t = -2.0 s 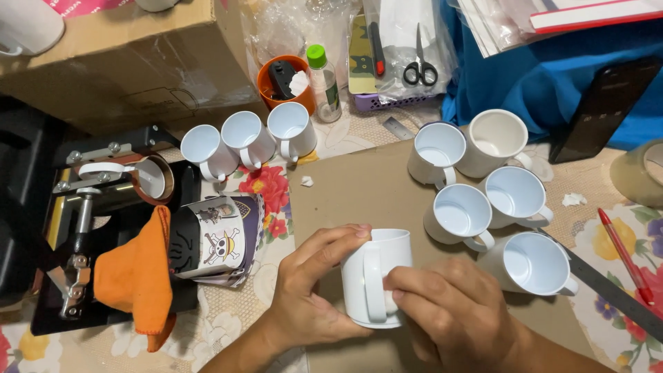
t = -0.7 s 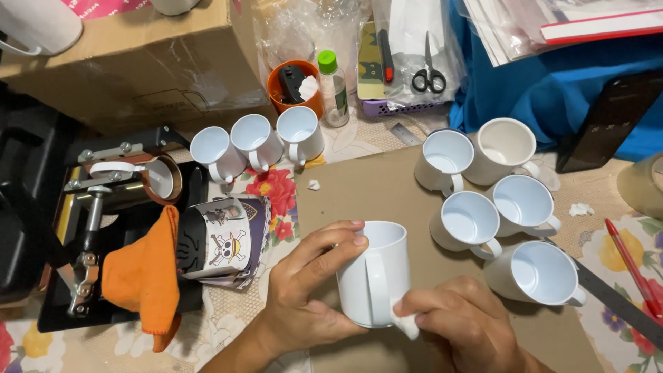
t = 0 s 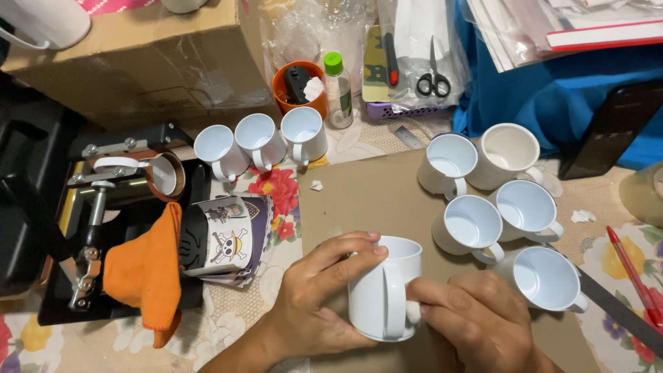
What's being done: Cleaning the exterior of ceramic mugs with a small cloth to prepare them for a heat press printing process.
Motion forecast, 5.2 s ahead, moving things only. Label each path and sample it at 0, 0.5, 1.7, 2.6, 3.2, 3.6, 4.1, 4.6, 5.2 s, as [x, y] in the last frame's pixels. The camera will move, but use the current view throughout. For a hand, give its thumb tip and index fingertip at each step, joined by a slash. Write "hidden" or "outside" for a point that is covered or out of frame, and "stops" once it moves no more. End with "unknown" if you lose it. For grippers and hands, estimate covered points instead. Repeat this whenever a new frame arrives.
white ceramic mug: [384, 288] [390, 291] [385, 271] [391, 291] [392, 291] [393, 295] [391, 299] [388, 296] [383, 300]
small white cloth wad: [412, 311] [418, 316] [403, 262] [403, 285] [408, 324] [409, 340] [409, 339] [419, 348] [426, 308]
left hand: [400, 331]/[380, 251] [404, 331]/[382, 248] [393, 329]/[376, 230] [390, 367]/[383, 246] [393, 362]/[381, 244] [394, 369]/[381, 245] outside/[378, 246] outside/[375, 248] outside/[358, 245]
right hand: [426, 311]/[428, 309] [438, 313]/[443, 321] [400, 319]/[418, 265] [401, 344]/[408, 290] [402, 340]/[405, 307] [405, 345]/[409, 322] [404, 343]/[411, 321] [424, 363]/[423, 334] [433, 364]/[440, 311]

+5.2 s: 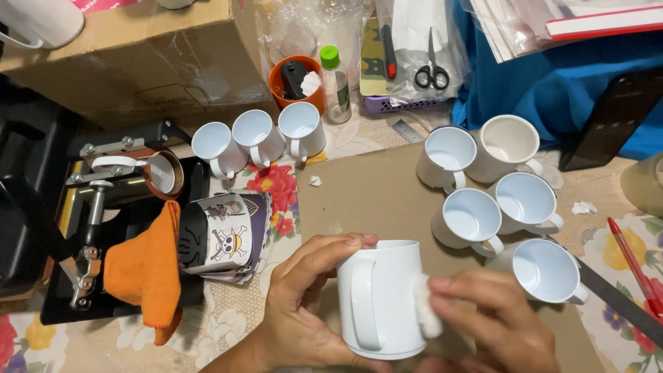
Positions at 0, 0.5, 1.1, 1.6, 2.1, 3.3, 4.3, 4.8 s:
white ceramic mug: [381, 298] [370, 281] [376, 267] [375, 249] stops
small white cloth wad: [426, 307] [464, 346] [424, 276] [385, 245] [376, 247] hidden hidden hidden
left hand: outside/[356, 244] [380, 363]/[340, 235] [381, 329]/[358, 229] [379, 311]/[359, 215] [372, 262]/[371, 238] [363, 265]/[375, 258] [357, 256]/[373, 222] [360, 266]/[374, 237]
right hand: [432, 362]/[440, 309] [475, 368]/[469, 347] [436, 286]/[444, 277] [397, 246]/[397, 238] [384, 251]/[385, 235] [366, 277]/[378, 224] stops

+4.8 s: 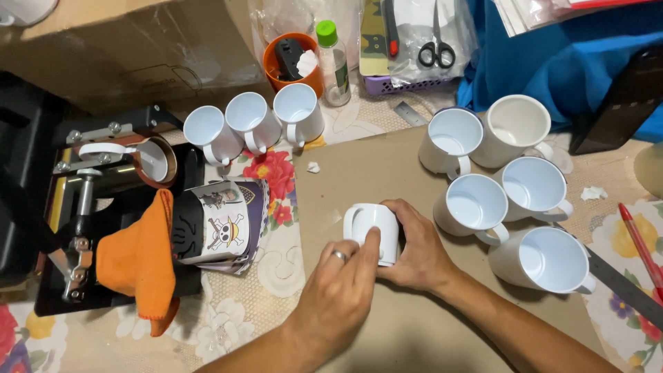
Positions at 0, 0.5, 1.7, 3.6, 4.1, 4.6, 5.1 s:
white ceramic mug: [372, 233] [372, 230] [383, 249] [335, 248] [335, 248] [335, 248] [326, 247]
small white cloth wad: hidden hidden [319, 225] [340, 215] [294, 200] [288, 200] [288, 205]
left hand: [358, 254]/[372, 224] [358, 248]/[373, 213] [311, 239]/[286, 224] [334, 229]/[315, 216] [291, 213]/[272, 207] [285, 209]/[269, 207] [284, 212]/[269, 210]
right hand: [364, 260]/[380, 212] [364, 260]/[379, 213] [374, 293]/[389, 210] unknown

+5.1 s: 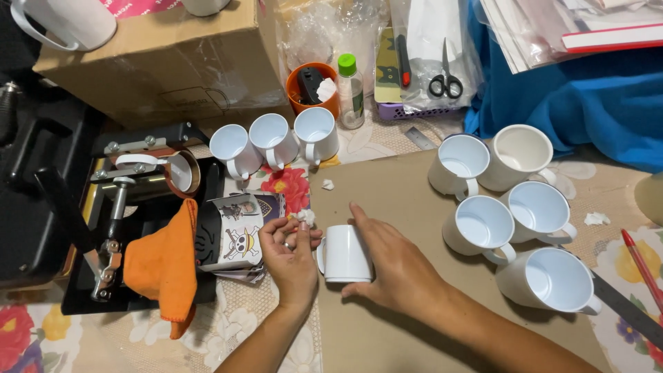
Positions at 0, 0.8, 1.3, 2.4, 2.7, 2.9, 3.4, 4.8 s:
white ceramic mug: [347, 254] [414, 261] [438, 258] [433, 270] [427, 272] [426, 273] [435, 279] [421, 275]
small white cloth wad: [306, 218] [362, 243] [394, 243] [414, 283] [423, 302] [409, 274] [369, 248] [413, 305]
left hand: [301, 224]/[287, 222] [353, 258]/[333, 247] [377, 262]/[391, 251] [395, 305]/[411, 285] [398, 306]/[413, 288] [387, 300]/[405, 275] [354, 260]/[344, 246] [382, 290]/[404, 279]
right hand: [343, 304]/[356, 206] [404, 322]/[409, 226] [445, 323]/[424, 220] [439, 334]/[414, 235] [441, 333]/[413, 236] [440, 334]/[408, 238] [462, 335]/[412, 237] [435, 329]/[405, 236]

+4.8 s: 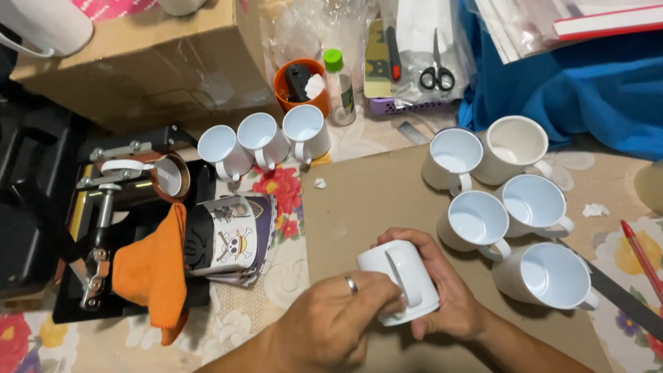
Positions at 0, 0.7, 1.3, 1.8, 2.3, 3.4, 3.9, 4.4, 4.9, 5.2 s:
white ceramic mug: [399, 282] [396, 281] [413, 282] [407, 283] [405, 285] [405, 294] [401, 290] [400, 291] [402, 290] [415, 293]
small white cloth wad: [400, 307] [403, 323] [384, 283] [400, 302] hidden hidden hidden [388, 332] [334, 243] [369, 268]
left hand: [369, 292]/[390, 281] [374, 302]/[390, 272] [381, 288]/[388, 263] [396, 305]/[395, 293] [396, 308]/[393, 300] [393, 312]/[390, 297] [390, 317]/[389, 302] [385, 311]/[387, 294] [334, 255]/[336, 234] [358, 277]/[365, 257]
right hand: [423, 331]/[395, 234] [418, 335]/[392, 237] [443, 340]/[407, 230] [431, 346]/[406, 236] [431, 348]/[405, 238] [430, 353]/[398, 246] [423, 347]/[400, 240] [419, 347]/[400, 241] [444, 359]/[402, 242] [461, 356]/[410, 242]

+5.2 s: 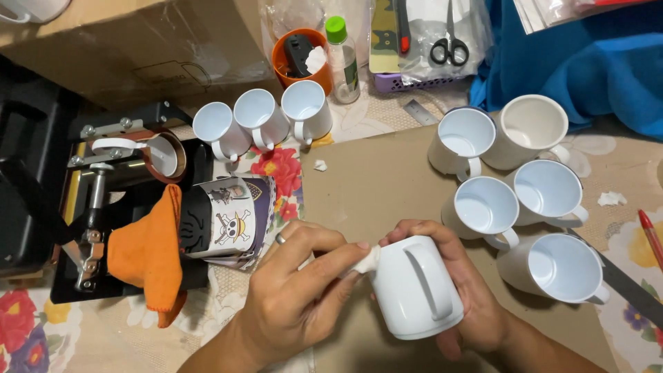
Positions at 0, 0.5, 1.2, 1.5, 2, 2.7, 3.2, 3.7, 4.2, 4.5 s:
white ceramic mug: [415, 287] [406, 280] [403, 292] [400, 292] [403, 271] [403, 283] [407, 272] [404, 269] [385, 253] [384, 249]
small white cloth wad: [367, 260] hidden hidden hidden hidden [334, 227] [320, 233] [386, 287] [351, 251] [368, 263]
left hand: [355, 270]/[363, 249] [390, 306]/[389, 308] [387, 305]/[382, 310] [383, 305]/[392, 297] [385, 310]/[401, 304] [326, 235]/[328, 220] [312, 239]/[317, 224] [376, 296]/[373, 274] [342, 254]/[349, 247] [370, 270]/[364, 258]
right hand: [462, 356]/[412, 233] [446, 352]/[404, 230] [433, 348]/[395, 238] [430, 351]/[389, 238] [426, 346]/[393, 236] [452, 353]/[408, 229] [443, 346]/[420, 231] [428, 336]/[416, 228] [389, 295]/[385, 219] [388, 288]/[386, 215]

